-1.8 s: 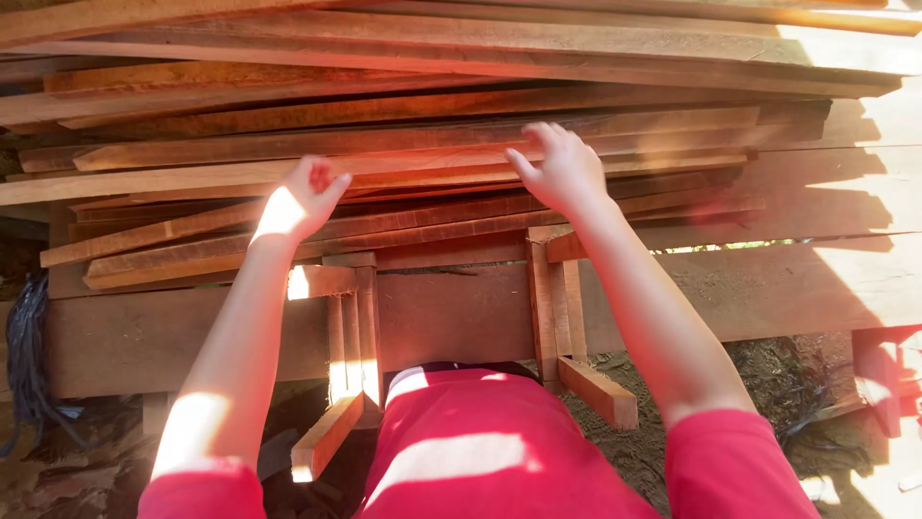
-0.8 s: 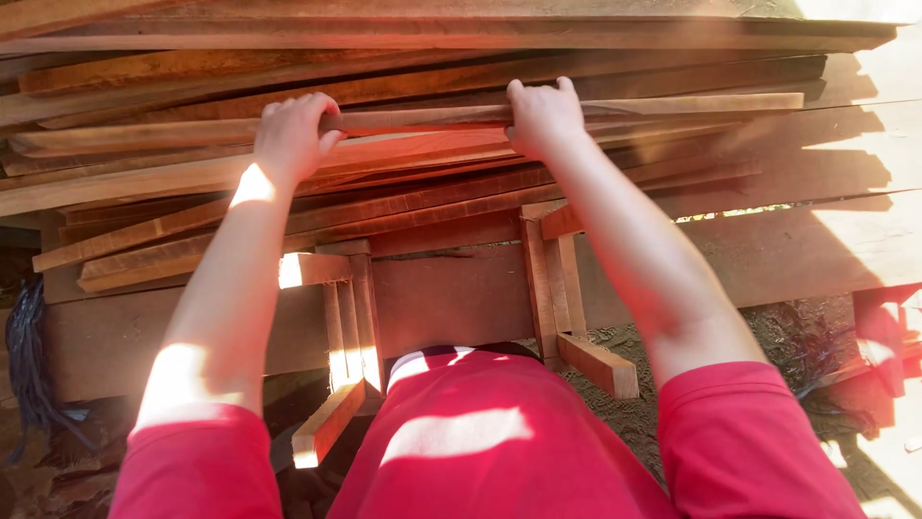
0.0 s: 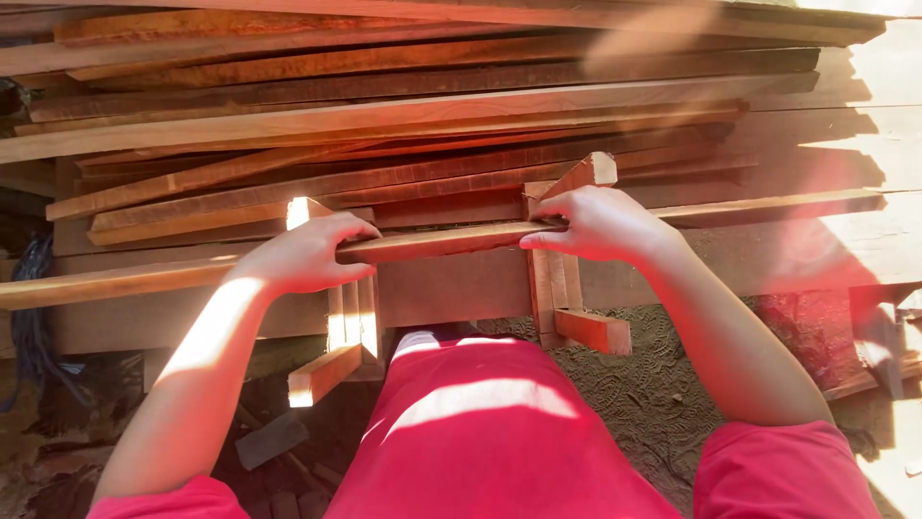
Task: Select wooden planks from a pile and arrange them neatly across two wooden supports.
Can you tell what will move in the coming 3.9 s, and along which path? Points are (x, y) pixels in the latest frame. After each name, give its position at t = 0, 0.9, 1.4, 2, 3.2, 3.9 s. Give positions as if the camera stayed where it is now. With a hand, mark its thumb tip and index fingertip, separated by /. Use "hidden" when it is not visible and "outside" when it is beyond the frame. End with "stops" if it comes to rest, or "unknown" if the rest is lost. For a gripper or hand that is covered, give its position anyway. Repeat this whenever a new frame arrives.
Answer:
short brown wooden plank: (444, 241) (429, 230) (456, 229) (456, 254) (463, 320) (465, 323)
left hand: (368, 270)/(375, 239) (405, 247)/(412, 221) (411, 250)/(421, 224) (431, 269)/(422, 245) (442, 333)/(426, 313) (435, 337)/(424, 321)
right hand: (527, 244)/(541, 228) (512, 230)/(508, 213) (491, 237)/(495, 211) (469, 261)/(480, 239) (500, 335)/(495, 305) (497, 334)/(498, 309)

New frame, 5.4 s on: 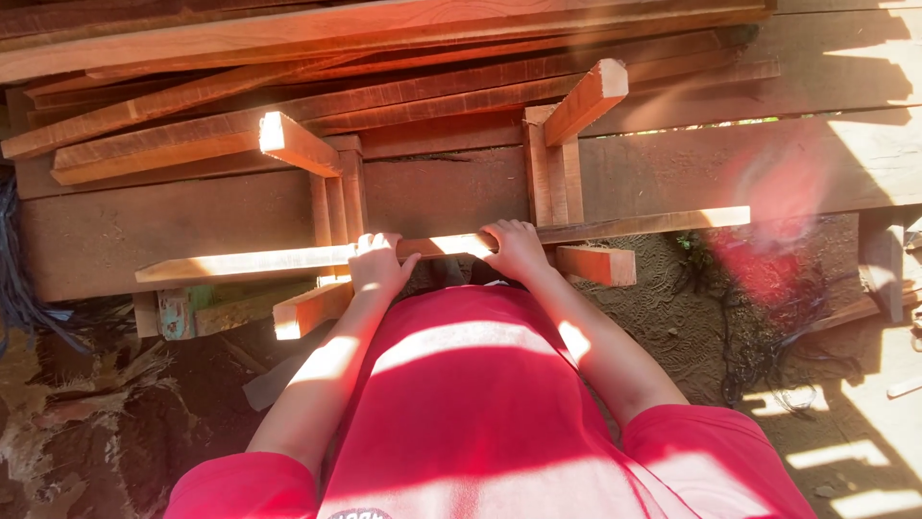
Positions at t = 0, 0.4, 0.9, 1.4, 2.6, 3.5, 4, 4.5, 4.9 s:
long pale wooden plank: (382, 23) (382, 23) (382, 23) (382, 23) (382, 23) (382, 23) (419, 31) (433, 6) (442, 97)
left hand: (416, 257)/(396, 238) (416, 273)/(402, 254) (418, 273)/(402, 255) (415, 268)/(401, 249) (411, 275)/(407, 250) (446, 126)/(425, 103) (351, 28)/(346, 5) outside (406, 97)/(391, 80)
right hand: (484, 257)/(484, 232) (484, 265)/(488, 243) (489, 269)/(502, 243) (497, 251)/(505, 239) (487, 258)/(504, 236) (451, 113)/(473, 97) (504, 15)/outside outside (490, 80)/(541, 81)

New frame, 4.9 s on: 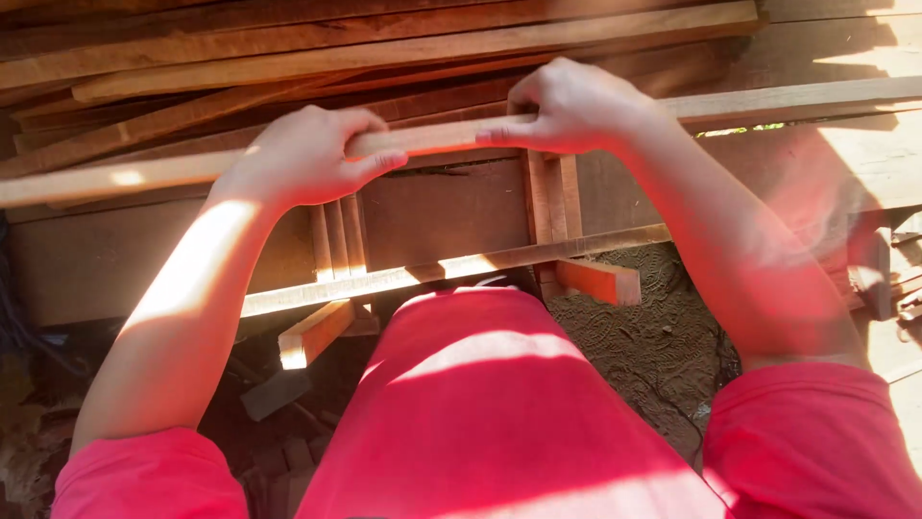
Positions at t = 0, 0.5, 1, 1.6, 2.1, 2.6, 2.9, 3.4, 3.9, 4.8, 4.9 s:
long pale wooden plank: (432, 138) (433, 179) (425, 190) (425, 221) (439, 266) (437, 273) (444, 272) (444, 287) (444, 285) (440, 285) (437, 282)
left hand: (397, 161)/(380, 138) (398, 201)/(398, 174) (409, 208)/(412, 185) (411, 221)/(407, 213) (419, 303)/(418, 254) (435, 301)/(420, 262) (435, 304)/(423, 262) (426, 301)/(420, 283) (419, 302)/(417, 283) (422, 305)/(414, 281) (426, 299)/(416, 278)
right hand: (483, 141)/(535, 137) (471, 182)/(496, 166) (461, 194)/(465, 174) (443, 219)/(450, 209) (462, 286)/(461, 252) (464, 282)/(467, 258) (456, 282)/(469, 261) (464, 300)/(468, 272) (473, 299)/(480, 278) stops

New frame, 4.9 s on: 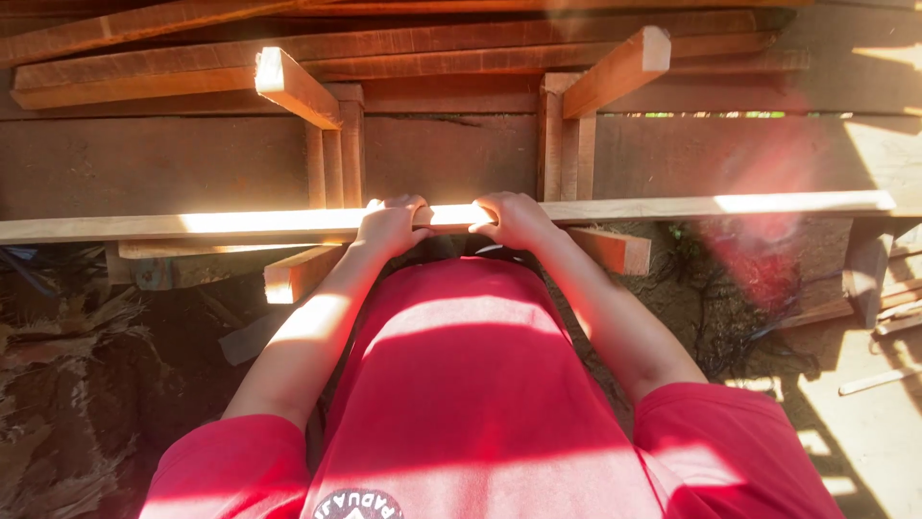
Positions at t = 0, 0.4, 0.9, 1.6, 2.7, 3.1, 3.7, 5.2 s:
long pale wooden plank: (444, 216) (439, 194) (442, 184) (446, 197) (438, 194) stops
tan plank with tapered end: outside outside outside outside outside outside (445, 9) (443, 116)
left hand: (430, 233)/(422, 210) (424, 197)/(415, 179) (438, 237)/(416, 179) (427, 231)/(420, 183) (439, 93)/(424, 73) outside (388, 10)/outside (410, 135)/(408, 128)
right hand: (479, 233)/(484, 215) (478, 184)/(485, 183) (452, 180)/(460, 181) (482, 225)/(484, 184) (480, 71)/(495, 52) (501, 2)/outside (517, 11)/outside (494, 130)/(504, 112)

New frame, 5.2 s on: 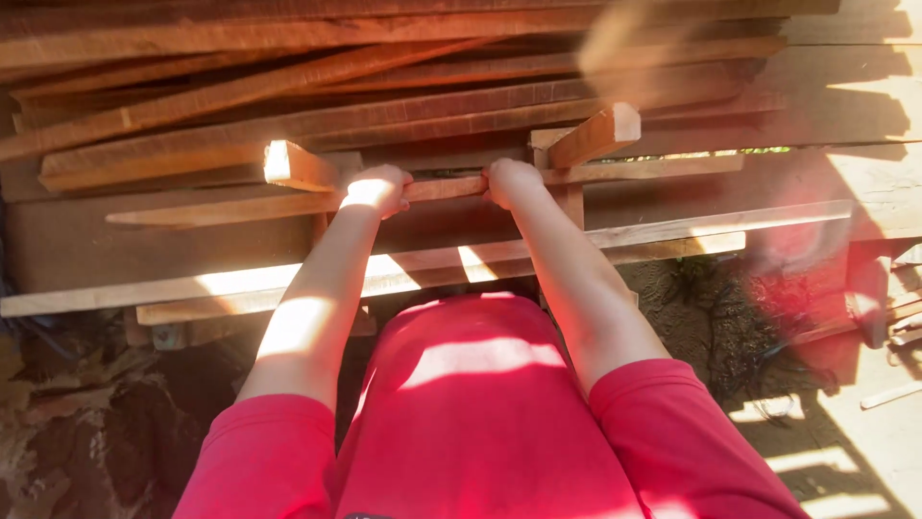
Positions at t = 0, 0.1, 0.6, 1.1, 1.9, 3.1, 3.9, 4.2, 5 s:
long pale wooden plank: (432, 259) (432, 259) (432, 259) (444, 258) (442, 259) (449, 262) (446, 275) stops
tan plank with tapered end: (436, 189) (438, 192) (443, 203) (451, 214) (454, 240) (442, 225) (442, 225) (448, 224) (454, 256)
left hand: (406, 211)/(403, 204) (405, 210)/(401, 205) (411, 213)/(405, 194) (446, 280)/(439, 256) (441, 290)/(439, 269) (438, 287)/(431, 248) (424, 296)/(421, 272) (426, 294)/(423, 274) (421, 294)/(425, 251)
right hand: (486, 201)/(494, 181) (481, 201)/(487, 179) (467, 213)/(483, 196) (457, 220)/(473, 203) (479, 245)/(483, 232) (475, 281)/(482, 256) (479, 288)/(485, 269) (460, 259)/(463, 235) (470, 264)/(471, 252)

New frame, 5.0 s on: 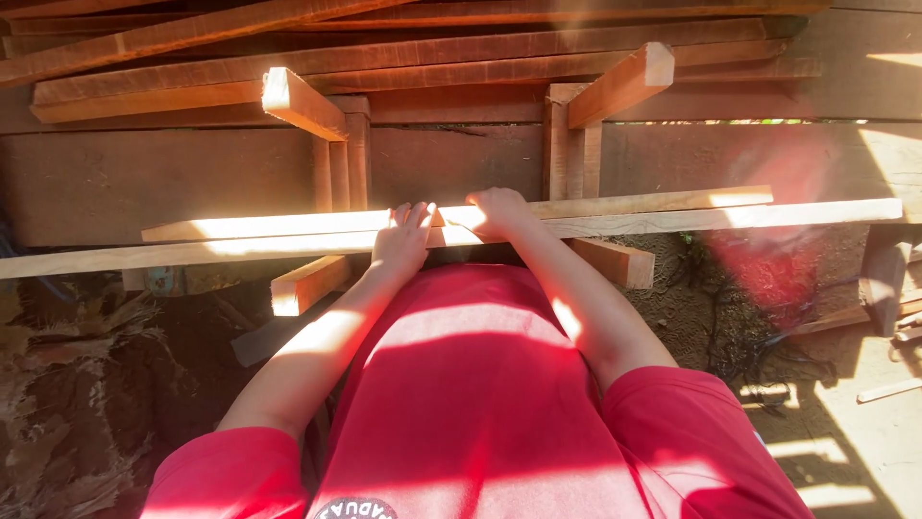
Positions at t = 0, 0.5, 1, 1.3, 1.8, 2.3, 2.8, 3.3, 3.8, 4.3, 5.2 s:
long reddish-brown wooden plank: (403, 56) (403, 56) (403, 56) (403, 56) (403, 56) (403, 56) (403, 56) (438, 41) (445, 2) outside (467, 108)
left hand: (423, 253)/(428, 209) (429, 257)/(438, 224) (431, 250)/(435, 224) (432, 250)/(439, 224) (435, 251)/(441, 224) (443, 226)/(435, 213) (425, 118)/(410, 94) (390, 71)/(379, 38) (377, 31)/(379, 6) outside (450, 120)/(446, 105)
right hand: (475, 224)/(476, 212) (470, 224)/(477, 215) (473, 226)/(481, 215) (472, 227)/(481, 214) (477, 226)/(482, 213) (481, 225)/(479, 208) (469, 108)/(487, 90) (486, 58)/(500, 17) (498, 18)/outside outside (473, 131)/(499, 118)

